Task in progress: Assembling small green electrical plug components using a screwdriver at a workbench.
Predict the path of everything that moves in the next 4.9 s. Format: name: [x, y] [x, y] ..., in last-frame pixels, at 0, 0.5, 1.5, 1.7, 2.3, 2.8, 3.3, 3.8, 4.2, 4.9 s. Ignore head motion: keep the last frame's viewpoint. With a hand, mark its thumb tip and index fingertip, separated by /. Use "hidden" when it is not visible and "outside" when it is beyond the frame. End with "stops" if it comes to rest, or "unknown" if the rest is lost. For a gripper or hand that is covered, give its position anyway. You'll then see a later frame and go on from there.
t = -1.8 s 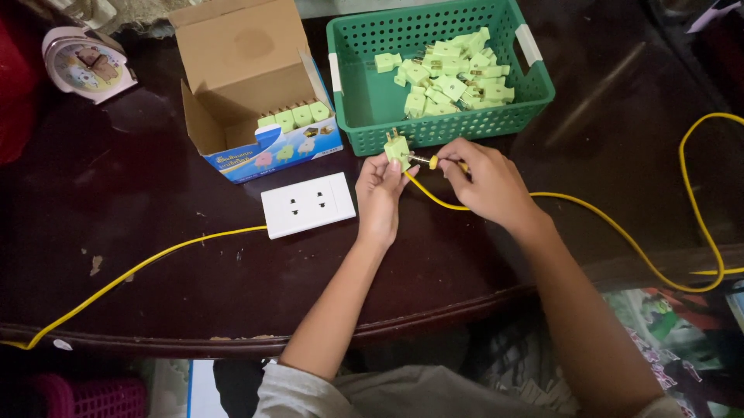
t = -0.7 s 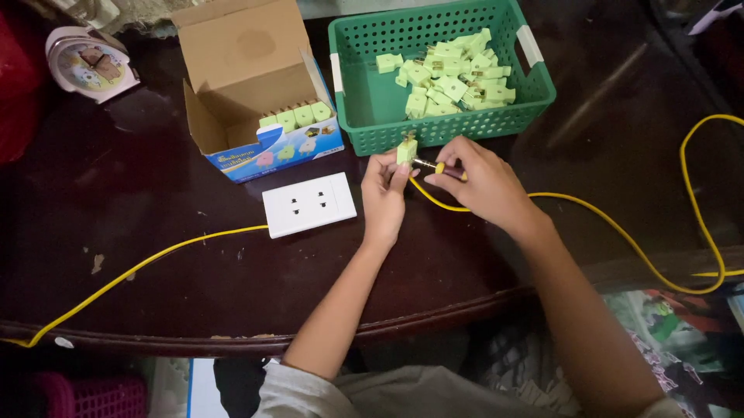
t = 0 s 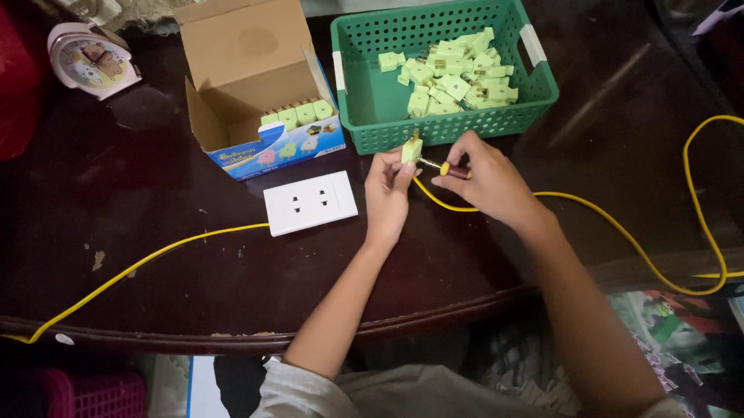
maroon and yellow screwdriver: [456, 172] [441, 165] [456, 171] [452, 169] [446, 177] [459, 184] [459, 147] [431, 223] stops
light green plug body: [412, 151] [410, 151] [412, 152] [413, 152] [413, 153] [415, 153] [411, 151] [397, 146] [392, 171] [336, 188]
yellow cable: [593, 208] [593, 208] [593, 209] [594, 208] [595, 208] [595, 211] [594, 209] [595, 198] [584, 182] [545, 180]
left hand: [409, 161]/[408, 155] [408, 161]/[407, 156] [410, 164]/[407, 158] [411, 163]/[408, 159] [410, 164]/[408, 161] [413, 164]/[411, 156] [420, 161]/[404, 138] [403, 157]/[382, 138] [387, 189]/[358, 161] [345, 225]/[303, 175]
right hand: [437, 186]/[454, 162] [441, 158]/[434, 153] [437, 184]/[449, 163] [440, 171]/[444, 164] [435, 158]/[448, 190] [442, 161]/[442, 188] [452, 155]/[463, 149] [409, 158]/[398, 184] [405, 160]/[395, 155] [329, 197]/[327, 182]

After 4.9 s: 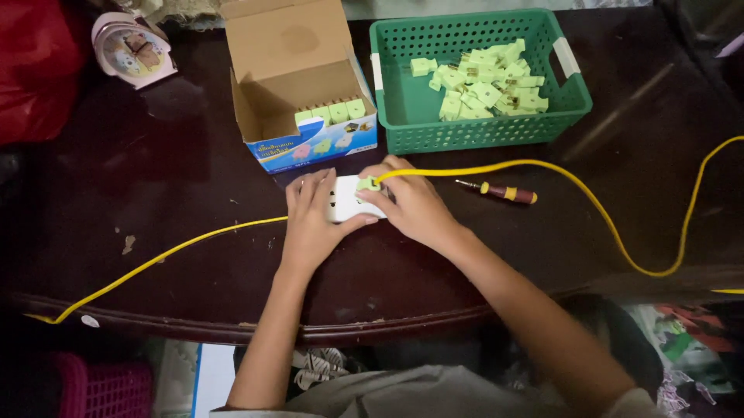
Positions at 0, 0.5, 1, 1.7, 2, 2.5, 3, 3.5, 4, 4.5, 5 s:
yellow cable: [581, 186] [548, 184] [545, 185] [544, 183] stops

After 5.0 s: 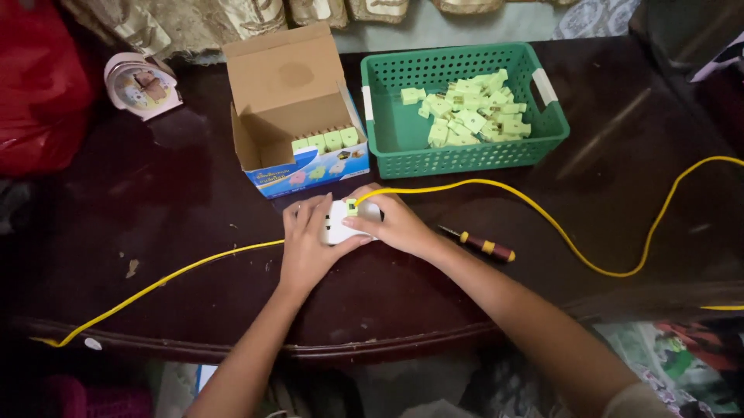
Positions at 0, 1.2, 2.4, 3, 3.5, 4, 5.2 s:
maroon and yellow screwdriver: [478, 244] [478, 244] [478, 244] [478, 244] [478, 244] hidden [497, 166]
light green plug body: [351, 207] [351, 205] [355, 208] [352, 208] [355, 209] [411, 188] [445, 211]
yellow cable: [531, 201] [538, 208] [540, 208] [539, 208] [538, 206] [559, 184] [608, 186]
left hand: [366, 243]/[330, 197] [366, 244]/[330, 198] [364, 246]/[328, 199] [362, 245]/[328, 201] [368, 247]/[331, 201] [379, 247]/[337, 190] [448, 222]/[440, 200]
right hand: [345, 223]/[346, 208] [346, 224]/[349, 211] [350, 220]/[347, 205] [349, 219]/[345, 203] [349, 218]/[349, 205] [413, 188]/[408, 170] [481, 172]/[497, 158]

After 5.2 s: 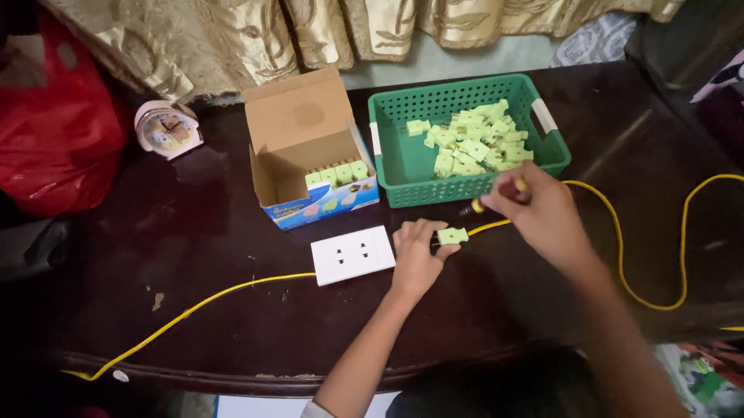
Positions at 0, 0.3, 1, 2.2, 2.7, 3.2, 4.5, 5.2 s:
maroon and yellow screwdriver: [498, 195] [487, 205] [469, 213] [469, 210] [466, 213] stops
right hand: [483, 200]/[498, 186] [475, 208]/[488, 181] [465, 214]/[463, 195] [481, 192]/[468, 188] [480, 195]/[467, 183] [471, 197]/[471, 199] stops

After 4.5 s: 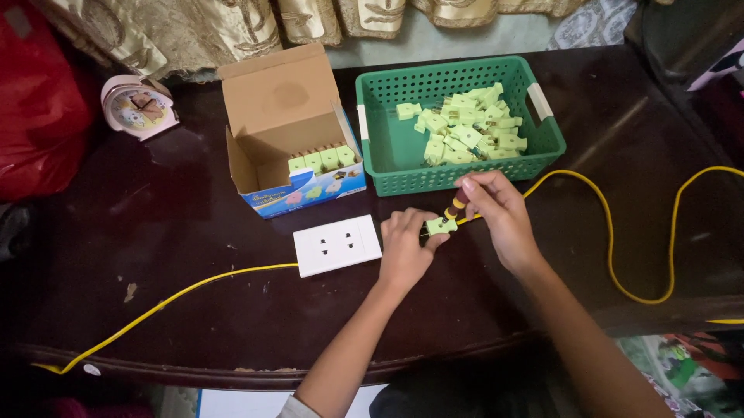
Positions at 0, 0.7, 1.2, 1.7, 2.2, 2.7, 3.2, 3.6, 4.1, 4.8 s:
maroon and yellow screwdriver: [457, 204] [460, 206] [460, 201] [457, 205] [459, 206] [459, 202] [461, 201] [470, 194] [477, 187] [475, 190]
left hand: [446, 236]/[435, 220] [447, 237]/[435, 220] [446, 236]/[435, 220] [444, 236]/[434, 219] [445, 236]/[434, 219] [445, 236]/[434, 219] [446, 237]/[435, 220] [444, 231]/[434, 215] [441, 222]/[431, 205] [452, 248]/[436, 220]
right hand: [467, 182]/[463, 183] [466, 182]/[464, 183] [471, 181]/[457, 167] [464, 186]/[457, 186] [462, 187]/[457, 173] [471, 181]/[453, 176] [456, 191]/[454, 177] [471, 182]/[469, 166] [486, 176]/[485, 160] [482, 177]/[479, 165]

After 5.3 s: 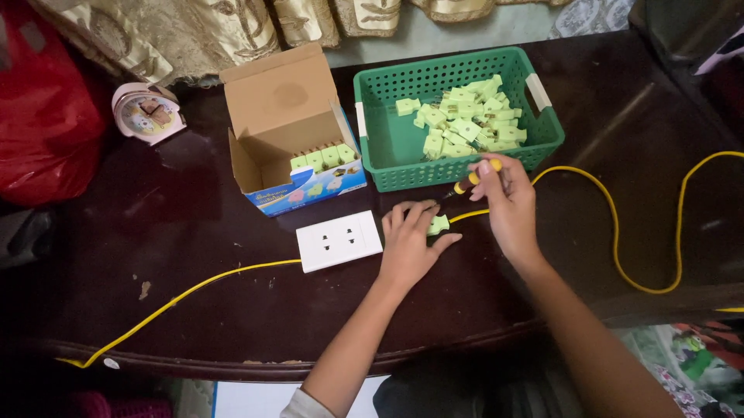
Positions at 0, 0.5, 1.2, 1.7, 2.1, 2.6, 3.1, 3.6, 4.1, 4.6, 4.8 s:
light green plug body: [438, 225] [435, 226] [436, 229] [440, 243] stops
light green plug cover half: hidden hidden [436, 225] [430, 210] [435, 223] stops
small metal plug prong: hidden hidden hidden hidden hidden hidden [431, 211] [426, 214] [409, 217] hidden hidden
left hand: [459, 237]/[439, 209] [448, 239]/[429, 209] [442, 239]/[434, 220] [426, 215]/[421, 212] [427, 219]/[430, 213] [422, 222]/[430, 214] [423, 212]/[425, 206] [418, 212]/[421, 210] [390, 219]/[396, 220] [423, 216]/[427, 208] [417, 209]/[428, 204]
right hand: [486, 164]/[482, 156] [508, 164]/[512, 168] [464, 213]/[457, 201] [462, 231]/[454, 225] [449, 229]/[449, 228] [450, 227]/[449, 226] [457, 204]/[455, 197] [455, 206]/[453, 202] [453, 210]/[450, 206] [456, 205]/[453, 198] [459, 197]/[455, 193]

